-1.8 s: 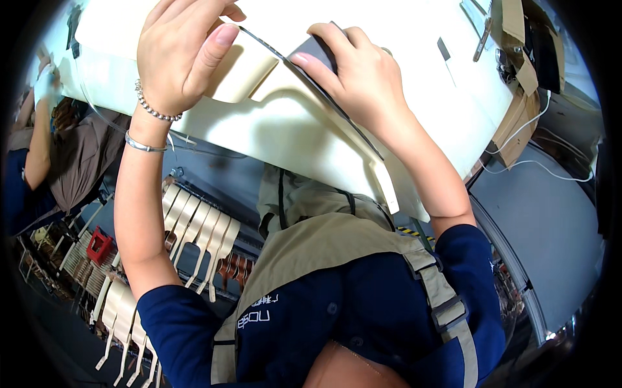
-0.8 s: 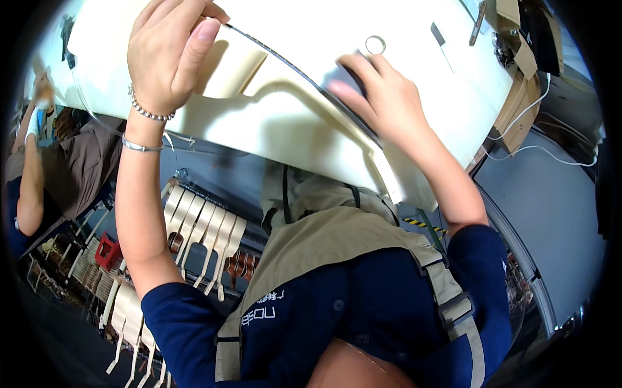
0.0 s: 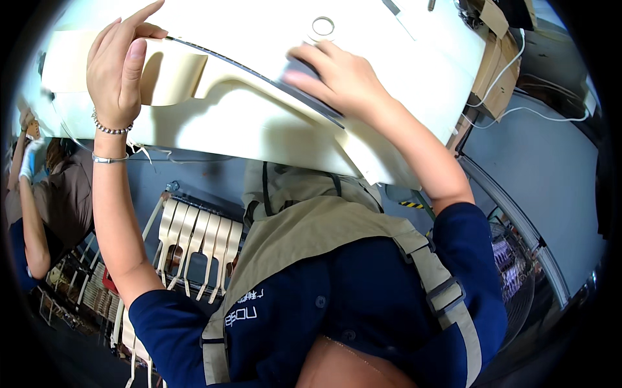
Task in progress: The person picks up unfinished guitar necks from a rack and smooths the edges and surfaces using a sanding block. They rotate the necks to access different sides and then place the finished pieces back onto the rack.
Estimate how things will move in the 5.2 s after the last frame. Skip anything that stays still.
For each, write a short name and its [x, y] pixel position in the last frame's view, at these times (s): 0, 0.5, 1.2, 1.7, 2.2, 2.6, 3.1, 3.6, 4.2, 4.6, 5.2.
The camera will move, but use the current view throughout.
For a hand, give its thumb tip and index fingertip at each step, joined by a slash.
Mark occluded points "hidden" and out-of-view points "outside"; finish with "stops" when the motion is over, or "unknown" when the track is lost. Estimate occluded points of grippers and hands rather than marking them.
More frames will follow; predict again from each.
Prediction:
unfinished cream guitar: [177, 72] [197, 69] [190, 233] [306, 355] [300, 367] [287, 359] [284, 356] [284, 356] hidden hidden hidden
unfinished cream guitar: hidden hidden [299, 368] [299, 368] [299, 368] [299, 368] [299, 363] [321, 344] [201, 246] [196, 208] [155, 189]
dark gray sanding block: [303, 70] [405, 88] stops
left hand: [140, 38]/outside [214, 65]/[214, 53] [180, 259]/[166, 270] [307, 369]/[305, 373] [293, 384]/[291, 386] [274, 380]/[275, 378] [288, 373]/[296, 373] [309, 355]/[314, 355] [213, 337]/[205, 326] [176, 315]/[166, 301] [124, 273]/[123, 248]
right hand: [298, 86]/[302, 61] [322, 112]/[321, 72] [163, 182]/[179, 188] [216, 252]/[226, 244] [229, 267]/[238, 259] [228, 252]/[236, 244] [223, 233]/[232, 228] [227, 231]/[235, 222] [218, 189]/[204, 177] [242, 137]/[218, 141] [211, 166]/[188, 143]

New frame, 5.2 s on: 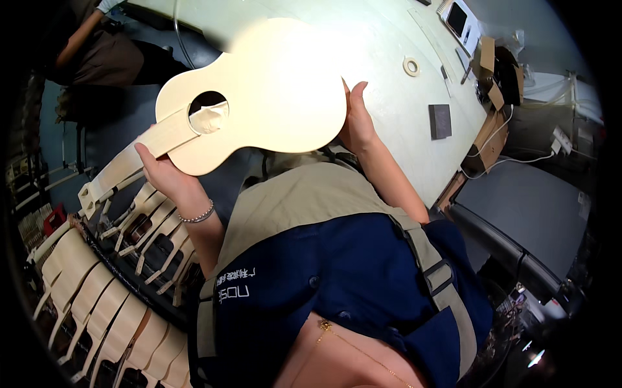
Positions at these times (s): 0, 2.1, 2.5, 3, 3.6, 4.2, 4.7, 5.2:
unfinished cream guitar: [224, 105] [266, 107] [283, 112] [272, 107] [295, 78] [278, 96] [257, 98] [254, 97]
left hand: [135, 148]/[153, 126] [247, 115]/[253, 100] [226, 118]/[238, 102] [204, 95]/[193, 82] [321, 54]/[268, 17] [203, 97]/[190, 70] [175, 108]/[183, 91] [178, 123]/[189, 105]
right hand: [368, 78]/[323, 71] [373, 157]/[401, 59] [424, 113]/[393, 66] [372, 115]/[400, 58] [371, 109]/[404, 53] [374, 103]/[400, 55] [423, 85]/[384, 60] [419, 80]/[382, 58]

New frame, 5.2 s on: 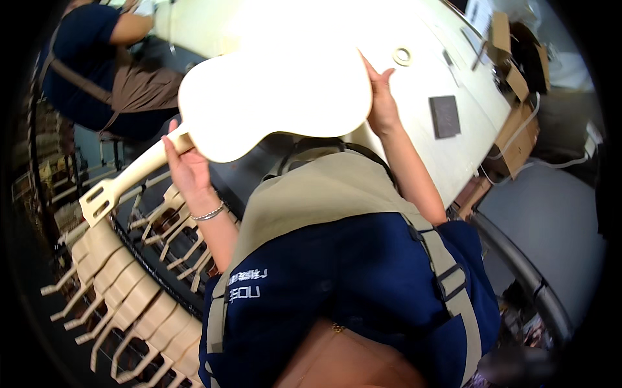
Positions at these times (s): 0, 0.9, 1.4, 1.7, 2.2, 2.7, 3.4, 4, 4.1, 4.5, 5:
unfinished cream guitar: [238, 107] [270, 93] [277, 78] [266, 80] [179, 132] [149, 139] [302, 37] [297, 48] [294, 52] [272, 48] [315, 6]
strip of masking tape: hidden hidden hidden hidden hidden hidden hidden hidden hidden outside [249, 90]
left hand: [163, 139]/[177, 121] [184, 123]/[182, 86] [154, 125]/[162, 79] [149, 129]/[163, 77] [119, 116]/[120, 94] [130, 91]/[104, 91] unknown
right hand: [394, 68]/[356, 51] [401, 79]/[386, 63] [410, 67]/[383, 57] [398, 68]/[372, 68] [373, 73]/[343, 94] [327, 73]/[316, 56] [267, 31]/outside [260, 28]/outside [254, 27]/outside outside outside

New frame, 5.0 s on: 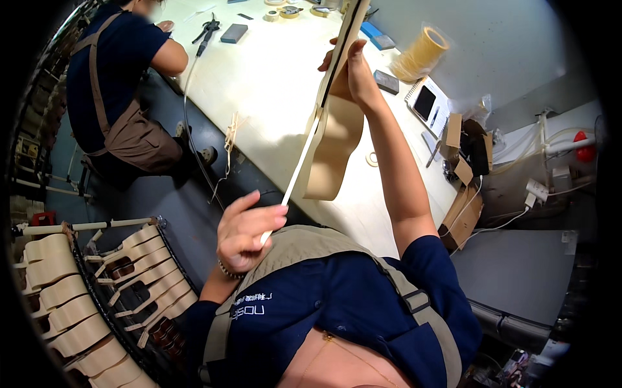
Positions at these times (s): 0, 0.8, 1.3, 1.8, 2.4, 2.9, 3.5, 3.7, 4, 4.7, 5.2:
unfinished cream guitar: [332, 116] [331, 112] [343, 131] [354, 131] [332, 138] [340, 140] [335, 141] [335, 142] [335, 146] [334, 151] [337, 151]
strip of masking tape: [297, 170] [291, 155] [249, 142] [119, 194] [231, 143] hidden hidden hidden hidden hidden hidden
left hand: [275, 230]/[256, 236] [240, 195]/[244, 196] [138, 156]/[144, 154] [104, 174]/[104, 162] [240, 119]/[237, 116] [295, 37]/[299, 33] [376, 22]/[370, 12] [373, 27]/[372, 19] [377, 49]/[375, 18] [370, 61]/[370, 36] [378, 62]/[376, 33]
right hand: [361, 43]/[329, 45] [353, 53]/[348, 41] [373, 98]/[327, 70] [399, 107]/[358, 82] [387, 111]/[360, 108] [358, 111]/[350, 108] [329, 116]/[340, 111] [325, 124]/[338, 117] [324, 132]/[337, 124] [318, 144]/[330, 132] [322, 144]/[335, 130]

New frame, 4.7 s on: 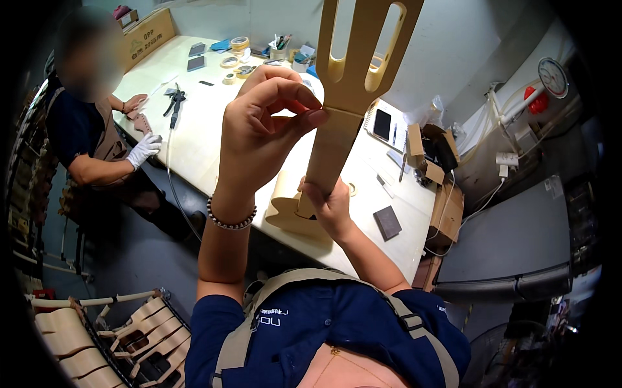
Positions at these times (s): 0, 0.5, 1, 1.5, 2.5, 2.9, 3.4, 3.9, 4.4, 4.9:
left hand: [322, 117]/[318, 99] [328, 116]/[321, 95] [334, 107]/[331, 91] [335, 105]/[332, 92] [336, 100]/[333, 86] [325, 103]/[315, 97] [324, 107]/[320, 97] [327, 108]/[318, 95] [323, 103]/[322, 88] [332, 125]/[324, 98]
right hand: [299, 189]/[306, 176] [302, 188]/[309, 174] [307, 182]/[313, 172] [307, 181]/[314, 172] [304, 175]/[313, 166] [296, 179]/[306, 169] [298, 181]/[307, 170] [299, 179]/[309, 170] [300, 181]/[309, 169] [320, 180]/[314, 180]

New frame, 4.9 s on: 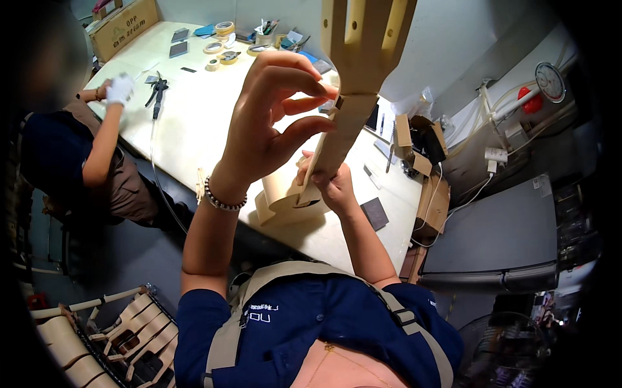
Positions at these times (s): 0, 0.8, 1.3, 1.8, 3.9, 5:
unfinished cream guitar: [309, 184] [315, 182] [318, 181] [327, 170] [329, 251] [329, 247]
strip of masking tape: [332, 97] [281, 172] [213, 209] [188, 248] hidden hidden
thin metal scraper blade: hidden hidden hidden hidden [349, 190] [330, 216]
left hand: [328, 120]/[320, 90] [238, 175]/[230, 177] [183, 220]/[178, 217] [196, 222]/[190, 221] [323, 221]/[307, 214] [309, 214]/[312, 211]
right hand: [309, 175]/[301, 174] [363, 160]/[331, 153] [380, 149]/[347, 142] [352, 132]/[395, 113] [354, 198]/[358, 190] [340, 223]/[338, 222]

